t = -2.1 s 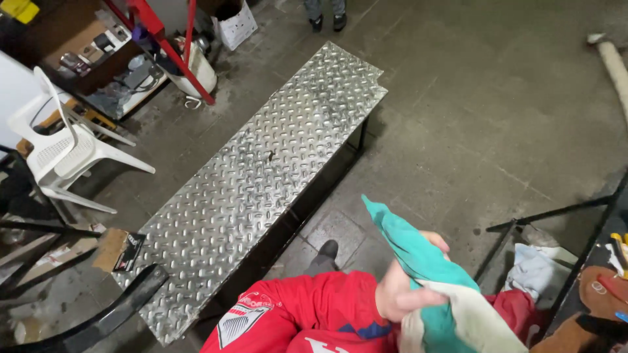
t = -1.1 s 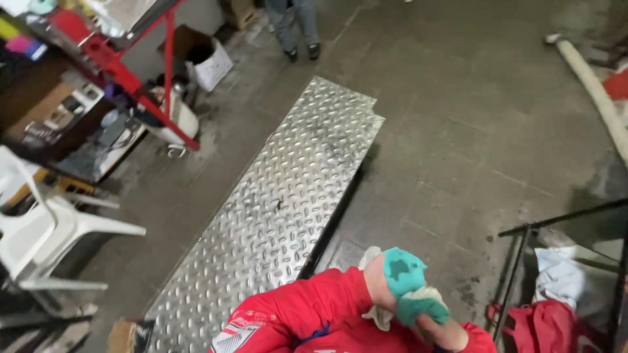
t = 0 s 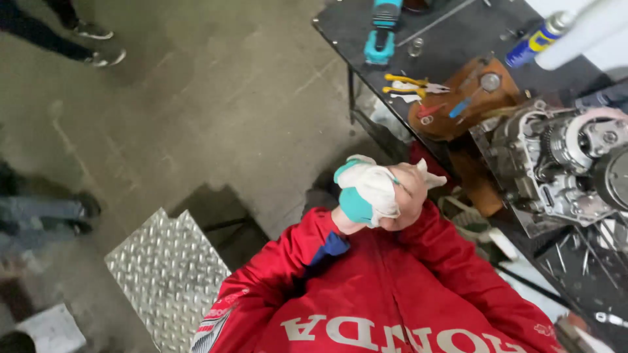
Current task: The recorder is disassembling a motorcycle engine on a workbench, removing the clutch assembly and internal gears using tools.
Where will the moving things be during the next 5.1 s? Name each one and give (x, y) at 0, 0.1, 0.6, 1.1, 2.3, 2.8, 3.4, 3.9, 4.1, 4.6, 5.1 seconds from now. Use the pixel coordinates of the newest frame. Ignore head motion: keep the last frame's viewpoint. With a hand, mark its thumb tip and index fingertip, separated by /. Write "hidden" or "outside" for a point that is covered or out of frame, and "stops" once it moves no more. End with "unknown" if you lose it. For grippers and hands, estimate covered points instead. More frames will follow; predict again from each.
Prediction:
teal and white rag: (371, 191) (371, 181) (377, 180) (421, 139) hidden (589, 89) stops
black T-handle socket wrench: hidden hidden (560, 118) (560, 118) (595, 148) (622, 153) outside outside outside outside outside
left hand: (364, 189)/(355, 173) (375, 184)/(366, 166) (383, 200)/(390, 190) (400, 161)/(422, 142) (567, 152)/(564, 149) (593, 151)/(590, 150) outside outside outside outside outside
right hand: (375, 226)/(379, 182) (376, 224)/(390, 174) (383, 193)/(397, 182) (375, 168)/(379, 150) (458, 298)/(453, 296) (488, 294)/(487, 292) outside outside outside outside outside

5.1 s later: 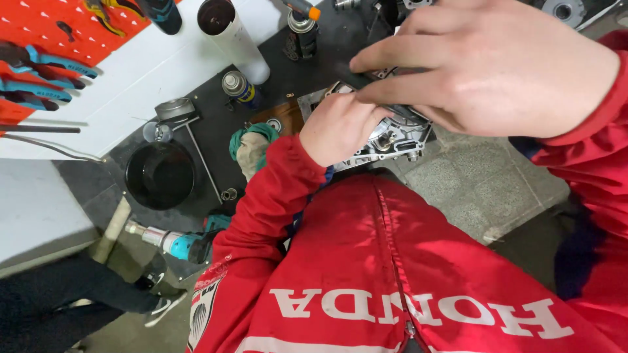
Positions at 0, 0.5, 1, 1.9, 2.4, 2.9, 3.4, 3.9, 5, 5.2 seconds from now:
black T-handle socket wrench: (388, 100) (388, 95) (395, 83) (409, 91) (398, 110) (381, 116) (389, 96) (366, 124) (369, 104) (366, 108)
left hand: (385, 112)/(383, 103) (385, 108)/(389, 95) (391, 118)/(391, 108) (377, 147)/(364, 88) (387, 149)/(364, 103) (389, 147)/(366, 102) (390, 147)/(367, 103) (390, 149)/(371, 104) (394, 142)/(366, 101) (394, 142)/(365, 100)
right hand: (415, 97)/(367, 84) (418, 88)/(392, 63) (411, 101)/(397, 60) (405, 108)/(379, 68) (451, 98)/(391, 93) (403, 145)/(450, 119) (462, 92)/(408, 102) (519, 105)/(471, 103) (409, 131)/(382, 95) (402, 131)/(368, 101)

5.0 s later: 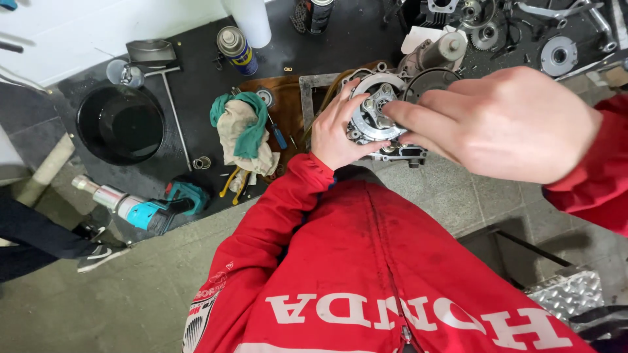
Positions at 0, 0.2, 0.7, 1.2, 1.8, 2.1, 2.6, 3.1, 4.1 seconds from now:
black T-handle socket wrench: (397, 116) (394, 120) (414, 106) (403, 113) (433, 77) (426, 80) (414, 87) (403, 93) (434, 130)
left hand: (386, 141)/(365, 95) (385, 141)/(364, 94) (385, 140)/(362, 93) (384, 139)/(362, 92) (383, 140)/(363, 92) (375, 131)/(361, 89) (372, 129)/(361, 91) (378, 142)/(364, 80) (397, 125)/(395, 108)
right hand: (422, 143)/(400, 102) (415, 143)/(385, 106) (406, 123)/(403, 80) (388, 123)/(381, 78) (421, 40)/(416, 18) (382, 127)/(349, 68) (408, 151)/(374, 137) (426, 141)/(396, 137) (455, 108)/(432, 99)

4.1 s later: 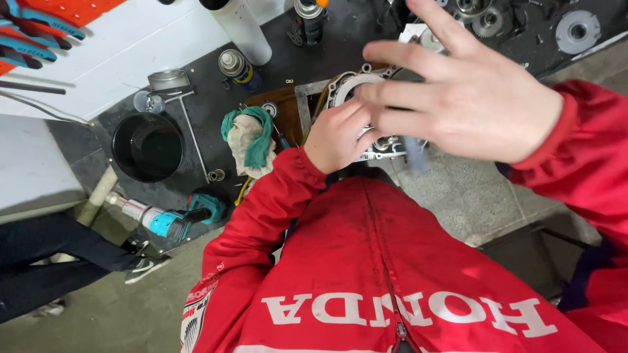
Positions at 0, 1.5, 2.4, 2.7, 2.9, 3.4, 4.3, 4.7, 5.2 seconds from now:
black T-handle socket wrench: (407, 132) (283, 111) (376, 98) (374, 120) (382, 118) (386, 127) (388, 141) (368, 115) (361, 139)
left hand: (382, 130)/(378, 113) (334, 130)/(329, 119) (376, 125)/(369, 113) (370, 145)/(362, 100) (366, 148)/(352, 112) (373, 143)/(358, 124) (373, 144)/(356, 113) (370, 144)/(356, 124) (368, 140)/(357, 120)
right hand: (414, 110)/(383, 103) (369, 130)/(374, 120) (412, 118)/(381, 95) (407, 126)/(378, 113) (412, 128)/(362, 118) (428, 127)/(363, 99) (400, 123)/(366, 99) (400, 136)/(367, 106) (390, 125)/(373, 97)

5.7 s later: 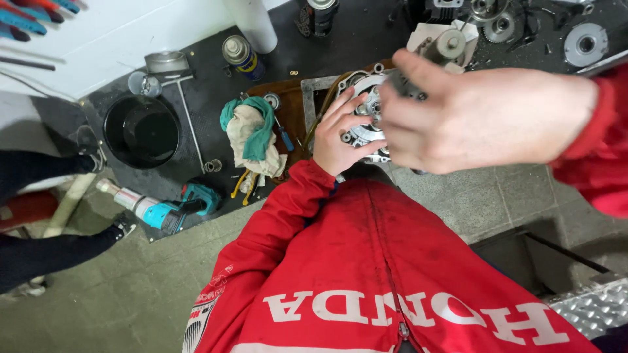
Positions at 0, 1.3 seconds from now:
black T-handle socket wrench: (397, 98) (286, 111)
left hand: (380, 140)/(367, 122) (348, 116)/(343, 106)
right hand: (419, 123)/(398, 111) (372, 137)/(386, 120)

